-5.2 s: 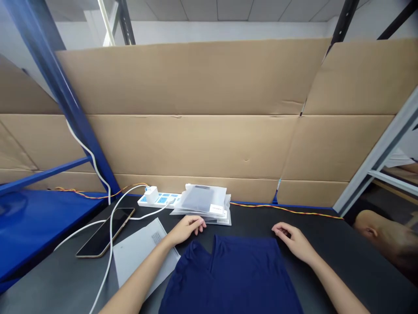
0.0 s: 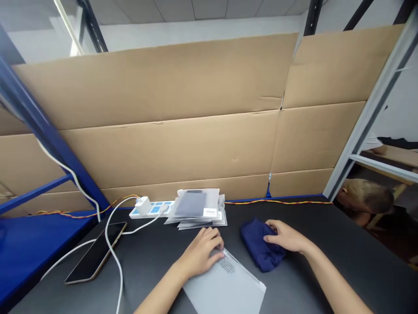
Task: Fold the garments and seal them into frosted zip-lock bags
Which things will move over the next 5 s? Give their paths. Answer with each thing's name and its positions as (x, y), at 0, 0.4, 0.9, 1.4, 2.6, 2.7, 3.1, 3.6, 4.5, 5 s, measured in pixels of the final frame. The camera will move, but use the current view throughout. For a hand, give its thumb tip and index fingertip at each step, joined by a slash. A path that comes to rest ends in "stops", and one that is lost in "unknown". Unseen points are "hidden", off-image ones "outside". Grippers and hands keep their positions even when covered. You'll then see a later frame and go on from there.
navy blue garment: (263, 243) (253, 227) (253, 260) (236, 258) (227, 286) (227, 289) (228, 291) (252, 264) (190, 200) (187, 206)
frosted zip-lock bag: (225, 286) (239, 284) (237, 290) (227, 283) (229, 288) (230, 291) (232, 292) (255, 260) (193, 198) (189, 206)
left hand: (224, 254)/(222, 251) (223, 255)/(226, 258) (228, 255)/(228, 258) (221, 242)/(220, 246) (218, 254)/(219, 257) (218, 257)/(223, 250) (239, 245)/(242, 248) (223, 244)/(218, 247) (223, 242)/(223, 247) (224, 260)/(232, 250)
right hand: (265, 238)/(265, 234) (257, 220)/(256, 218) (254, 269)/(248, 257) (244, 245)/(239, 240) (246, 249)/(243, 241) (251, 253)/(250, 246) (241, 247)/(241, 240) (266, 222)/(267, 221) (201, 214)/(192, 192) (212, 212)/(208, 199)

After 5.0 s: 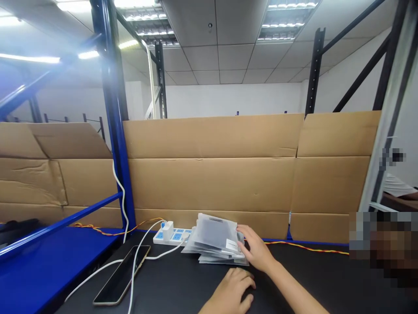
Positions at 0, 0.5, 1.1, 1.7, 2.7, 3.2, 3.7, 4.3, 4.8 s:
navy blue garment: (214, 233) (214, 232) (214, 232) (214, 232) (214, 232) (219, 232) (250, 302) outside (226, 304)
frosted zip-lock bag: (216, 234) (217, 233) (217, 233) (217, 233) (217, 233) (220, 233) (254, 296) (243, 313) (229, 299)
left hand: (253, 301)/(261, 290) (254, 297)/(258, 288) (249, 300)/(257, 288) (249, 300)/(257, 288) (250, 298)/(258, 289) (210, 237)/(215, 233) (241, 308)/(241, 299) (245, 291)/(246, 296) (215, 254)/(213, 264)
right hand: (239, 242)/(235, 229) (275, 262)/(271, 253) (277, 264)/(272, 255) (277, 264)/(273, 255) (277, 264)/(272, 255) (277, 263)/(272, 255) (272, 266)/(268, 265) (246, 286)/(249, 297) (257, 292)/(260, 300)

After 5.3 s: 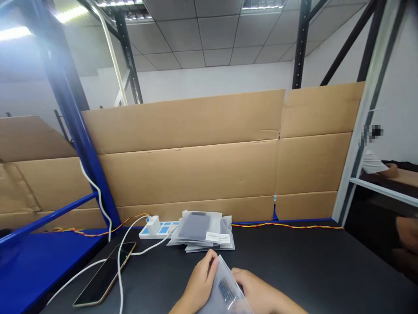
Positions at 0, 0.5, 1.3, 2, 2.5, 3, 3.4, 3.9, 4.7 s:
navy blue garment: (225, 298) (269, 258) (268, 279) (251, 297) (253, 306) (245, 311) (255, 311) outside outside
frosted zip-lock bag: (225, 292) (195, 292) (145, 300) stops
left hand: (217, 259)/(217, 267) (189, 262)/(188, 267) (277, 301)/(277, 290) (247, 296)/(247, 297) outside/(245, 307) (184, 312)/(189, 295) (209, 304)/(214, 306) outside (219, 254)/(221, 261)
right hand: (232, 307)/(229, 297) (271, 249)/(273, 253) (285, 287)/(282, 283) (265, 311)/(258, 287) (287, 312)/(281, 293) outside/(294, 295) (305, 305)/(302, 300) outside (278, 247)/(279, 252)

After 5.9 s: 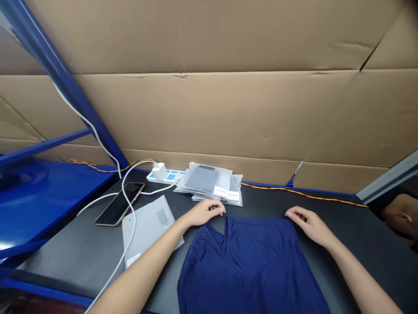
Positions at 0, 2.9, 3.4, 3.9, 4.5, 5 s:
navy blue garment: (248, 269) hidden (296, 263) (295, 266) (277, 247) (270, 225)
frosted zip-lock bag: (149, 229) (149, 229) (149, 229) (149, 229) (201, 267) (225, 256)

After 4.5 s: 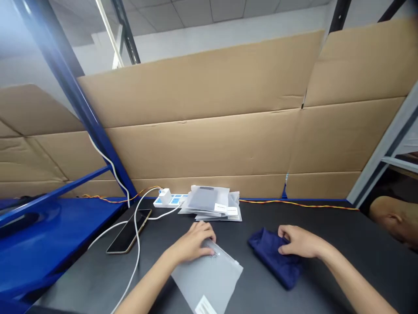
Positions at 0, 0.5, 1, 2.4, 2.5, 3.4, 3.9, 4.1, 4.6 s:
navy blue garment: (277, 256) (266, 234) (252, 236) (249, 243) (250, 247) (259, 284) (247, 272) (246, 274) (244, 285)
frosted zip-lock bag: (208, 279) (224, 256) (230, 259) (230, 264) (231, 265) (244, 283) (235, 269) (239, 270) (243, 270)
left hand: (215, 252)/(215, 245) (228, 244)/(230, 245) (234, 248)/(238, 253) (238, 250)/(236, 253) (239, 252)/(237, 256) (245, 282)/(247, 274) (237, 250)/(228, 263) (238, 256)/(227, 266) (238, 251)/(230, 265)
right hand: (284, 249)/(284, 242) (272, 225)/(272, 224) (257, 229)/(254, 218) (253, 253)/(244, 232) (256, 259)/(245, 239) (267, 303)/(252, 285) (249, 235)/(241, 255) (251, 237)/(244, 251) (250, 241)/(243, 259)

